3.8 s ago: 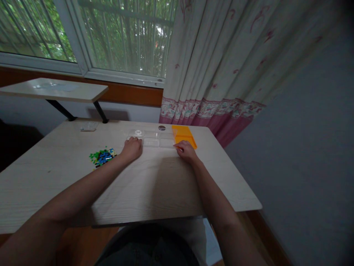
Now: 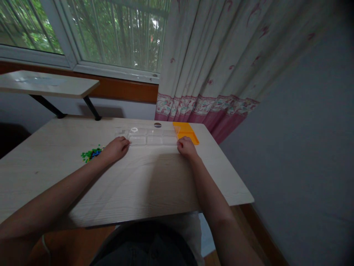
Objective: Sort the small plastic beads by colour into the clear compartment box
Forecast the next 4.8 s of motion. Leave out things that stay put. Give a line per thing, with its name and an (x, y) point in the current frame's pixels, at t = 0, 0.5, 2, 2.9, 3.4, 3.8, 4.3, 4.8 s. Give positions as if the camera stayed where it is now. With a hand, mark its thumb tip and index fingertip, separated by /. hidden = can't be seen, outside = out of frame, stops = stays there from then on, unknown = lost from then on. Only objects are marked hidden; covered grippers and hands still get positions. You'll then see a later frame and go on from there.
pile of coloured beads: (93, 154) (93, 154) (107, 160) (132, 161) (150, 162) (153, 161) (150, 160) (149, 160)
left hand: (129, 146)/(130, 146) (128, 147)/(131, 142) (113, 169)/(114, 150) (135, 169)/(139, 152) (154, 169)/(159, 155) (157, 167)/(162, 155) (147, 158)/(152, 149) (131, 150)/(132, 140)

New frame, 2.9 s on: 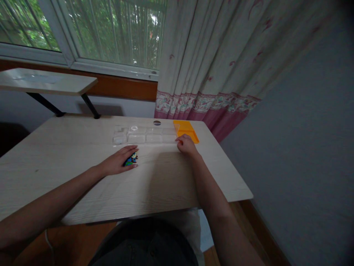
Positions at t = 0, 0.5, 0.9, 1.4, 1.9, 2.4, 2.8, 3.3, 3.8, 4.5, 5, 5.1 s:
pile of coloured beads: (131, 159) (149, 160) (152, 158) (150, 157) (148, 157) (148, 157) (148, 157) (148, 157) (149, 157) (143, 158) stops
left hand: (135, 166)/(139, 150) (153, 167)/(158, 152) (156, 165)/(161, 152) (146, 155)/(151, 147) (130, 148)/(131, 138) (127, 150)/(129, 144) (126, 151)/(129, 145) (137, 157)/(142, 151) (150, 165)/(147, 151) (143, 165)/(144, 155) (144, 161)/(145, 154) (143, 159)/(145, 152)
right hand: (180, 143)/(176, 141) (179, 143)/(175, 140) (179, 143)/(175, 141) (180, 143)/(176, 141) (180, 143)/(177, 141) (180, 146)/(176, 144) (179, 147)/(175, 146) (175, 147)/(170, 139) (157, 152)/(153, 151) (147, 160)/(146, 157) stops

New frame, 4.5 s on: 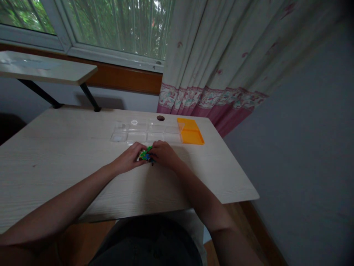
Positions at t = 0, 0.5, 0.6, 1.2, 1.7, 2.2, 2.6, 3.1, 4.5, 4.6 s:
light blue bead: hidden hidden hidden (146, 152) (139, 141) (134, 136) (133, 136) (133, 137) hidden hidden
left hand: (147, 162)/(147, 151) (147, 158)/(148, 151) (147, 156)/(149, 149) (147, 153)/(147, 151) (139, 142)/(139, 144) (132, 137)/(131, 136) (131, 136)/(130, 136) (131, 137)/(130, 137) (147, 152)/(148, 148) (148, 152)/(149, 148)
right hand: (150, 157)/(149, 154) (151, 155)/(149, 154) (151, 155)/(149, 153) (151, 153)/(148, 152) (158, 154)/(156, 153) (158, 156)/(156, 155) (158, 156)/(156, 156) (157, 151)/(155, 149) (150, 148)/(152, 152) (151, 148)/(151, 152)

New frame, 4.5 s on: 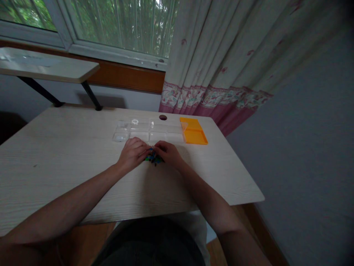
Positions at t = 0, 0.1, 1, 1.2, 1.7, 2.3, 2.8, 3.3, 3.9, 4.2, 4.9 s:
light blue bead: (152, 148) (152, 148) (136, 136) (136, 136) (135, 138) hidden hidden hidden hidden hidden hidden
light blue bead: hidden hidden hidden hidden hidden hidden hidden (155, 144) (152, 148) (147, 144) (136, 136)
left hand: (150, 152)/(151, 148) (150, 152)/(152, 148) (134, 136)/(134, 136) (134, 135)/(132, 136) (133, 136)/(131, 136) (132, 136)/(132, 136) (138, 139)/(140, 138) (150, 150)/(155, 142) (151, 152)/(151, 147) (146, 145)/(146, 143) (135, 135)/(133, 135)
right hand: (153, 148)/(155, 152) (154, 147)/(154, 152) (159, 151)/(156, 149) (160, 152)/(156, 149) (158, 153)/(157, 150) (157, 152)/(159, 151) (160, 145)/(160, 146) (155, 147)/(154, 146) (153, 148)/(153, 151) (157, 143)/(155, 146) (155, 152)/(154, 151)

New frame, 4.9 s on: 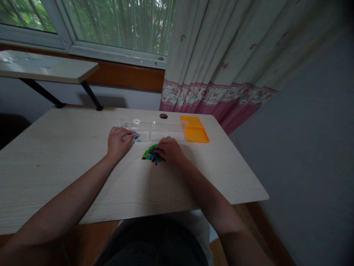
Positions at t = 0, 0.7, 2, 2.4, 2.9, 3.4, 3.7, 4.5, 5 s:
light blue bead: hidden hidden (153, 146) (151, 146) (140, 138) (136, 138) (136, 138) hidden hidden
left hand: (135, 134)/(133, 134) (136, 135)/(136, 135) (151, 150)/(153, 145) (150, 149)/(151, 146) (140, 138)/(139, 139) (134, 135)/(133, 135) (134, 135)/(133, 134) (133, 136)/(134, 135) (153, 152)/(156, 144)

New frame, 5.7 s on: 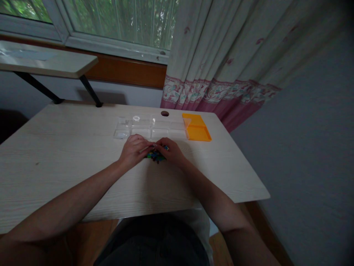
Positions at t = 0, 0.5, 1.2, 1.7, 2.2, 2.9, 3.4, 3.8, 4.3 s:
light blue bead: (153, 145) (142, 136) (136, 136) hidden hidden hidden hidden hidden hidden
light blue bead: hidden hidden hidden hidden hidden hidden (156, 145) (154, 146) (142, 135)
left hand: (152, 148)/(153, 145) (142, 136)/(141, 135) (132, 135)/(132, 134) (135, 135)/(136, 134) (151, 152)/(155, 149) (151, 152)/(157, 148) (154, 151)/(157, 145) (153, 151)/(153, 147) (142, 136)/(140, 136)
right hand: (154, 145)/(155, 149) (160, 141)/(156, 141) (162, 138)/(158, 139) (163, 139)/(161, 140) (166, 151)/(163, 149) (162, 149)/(161, 148) (156, 147)/(157, 148) (155, 147)/(155, 150) (164, 141)/(163, 142)

